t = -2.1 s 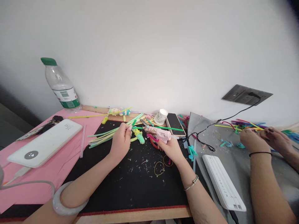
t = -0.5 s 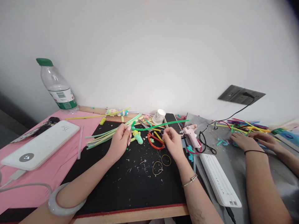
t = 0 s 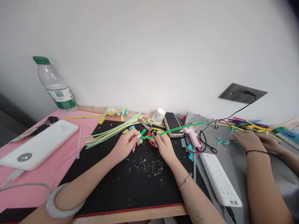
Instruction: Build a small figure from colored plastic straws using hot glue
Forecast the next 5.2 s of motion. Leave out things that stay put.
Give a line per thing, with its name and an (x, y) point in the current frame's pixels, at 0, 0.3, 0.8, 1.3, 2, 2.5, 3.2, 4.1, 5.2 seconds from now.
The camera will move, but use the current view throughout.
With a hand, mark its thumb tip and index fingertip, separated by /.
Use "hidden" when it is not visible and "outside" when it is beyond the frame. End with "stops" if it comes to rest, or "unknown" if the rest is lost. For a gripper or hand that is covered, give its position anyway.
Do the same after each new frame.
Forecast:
long green fuzzy straw: (172, 130) (172, 130) (172, 130) (171, 129) (169, 128) (168, 128) (167, 129) (167, 129) (164, 128)
left hand: (140, 135)/(138, 142) (140, 136)/(139, 141) (141, 138)/(139, 144) (143, 142)/(141, 149) (145, 147)/(143, 154) (146, 148)/(143, 154) (145, 148)/(143, 154) (145, 149)/(142, 155) (145, 151)/(143, 157)
right hand: (155, 133)/(156, 143) (155, 134)/(158, 144) (155, 134)/(158, 144) (156, 133)/(159, 144) (154, 134)/(158, 145) (154, 134)/(157, 145) (154, 134)/(156, 146) (154, 134)/(156, 148) (151, 137)/(154, 148)

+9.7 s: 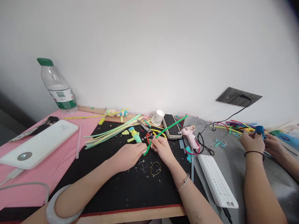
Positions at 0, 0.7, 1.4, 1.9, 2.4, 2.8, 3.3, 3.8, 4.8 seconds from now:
long green fuzzy straw: (165, 130) (164, 129) (165, 129) (172, 136) (171, 145) (170, 145) (166, 137) (168, 136) (169, 136)
left hand: (143, 150)/(142, 155) (143, 150)/(142, 156) (143, 150)/(143, 155) (142, 141)/(144, 137) (140, 136)/(140, 132) (141, 139)/(141, 137) (141, 142)/(143, 138) (140, 140)/(141, 135) (138, 134)/(140, 136)
right hand: (152, 136)/(152, 147) (150, 138)/(152, 148) (151, 137)/(152, 147) (155, 134)/(154, 143) (151, 139)/(149, 139) (150, 140)/(147, 140) (150, 139)/(148, 140) (153, 137)/(151, 137) (154, 136)/(152, 135)

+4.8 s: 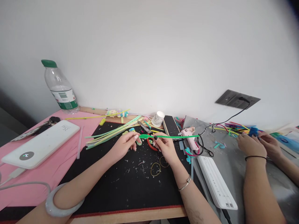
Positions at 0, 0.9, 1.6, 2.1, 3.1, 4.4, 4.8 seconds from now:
long green fuzzy straw: (169, 138) (169, 137) (169, 137) (166, 138) (169, 146) (168, 144) (168, 144)
left hand: (139, 135)/(141, 137) (140, 138)/(138, 145) (140, 139)/(138, 146) (141, 143)/(144, 139) (139, 142)/(139, 146) (140, 144)/(137, 147) (140, 143)/(136, 147)
right hand: (155, 137)/(152, 136) (155, 137)/(152, 138) (155, 137)/(153, 137) (151, 140)/(149, 141) (150, 143)/(148, 144) stops

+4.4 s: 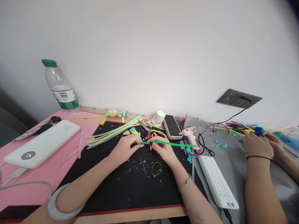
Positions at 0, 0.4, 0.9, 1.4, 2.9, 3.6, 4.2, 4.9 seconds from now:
long green fuzzy straw: (169, 144) (169, 143) (170, 143) (169, 143) (170, 143) (169, 139) (170, 142) (147, 115)
left hand: (141, 144)/(138, 147) (140, 143)/(137, 147) (141, 144)/(139, 146) (140, 143)/(137, 147) (141, 143)/(137, 147) (143, 143)/(141, 138) (142, 138)/(141, 136) (130, 126)/(131, 132)
right hand: (150, 143)/(148, 144) (150, 143)/(148, 144) (151, 142)/(149, 143) (150, 142)/(149, 144) (151, 141)/(150, 141) (153, 138)/(153, 140) (152, 140)/(151, 139) (159, 145)/(158, 136)

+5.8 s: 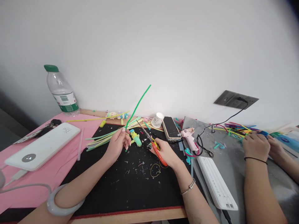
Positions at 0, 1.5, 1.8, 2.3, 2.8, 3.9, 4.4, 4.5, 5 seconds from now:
long green fuzzy straw: (137, 106) (151, 128) stops
red and yellow scissors: (154, 145) (148, 148) (156, 139) (151, 138) stops
small folded green fuzzy straw piece: hidden (134, 137) (136, 137) (142, 146) (145, 143) (148, 140) (144, 131) (145, 132) (144, 135)
left hand: (127, 128)/(129, 134) (136, 133)/(137, 140) (139, 135)/(143, 135) (144, 144)/(143, 133) (141, 139)/(145, 136) (135, 134)/(136, 140) (132, 131)/(129, 136) (130, 131)/(128, 137) (138, 137)/(136, 131)
right hand: (150, 148)/(157, 149) (148, 149)/(154, 153) (156, 144)/(158, 144) (143, 152)/(141, 144) (149, 146)/(147, 144) (151, 142)/(149, 140) (146, 134)/(145, 132) (147, 135)/(145, 133) (146, 138)/(144, 136)

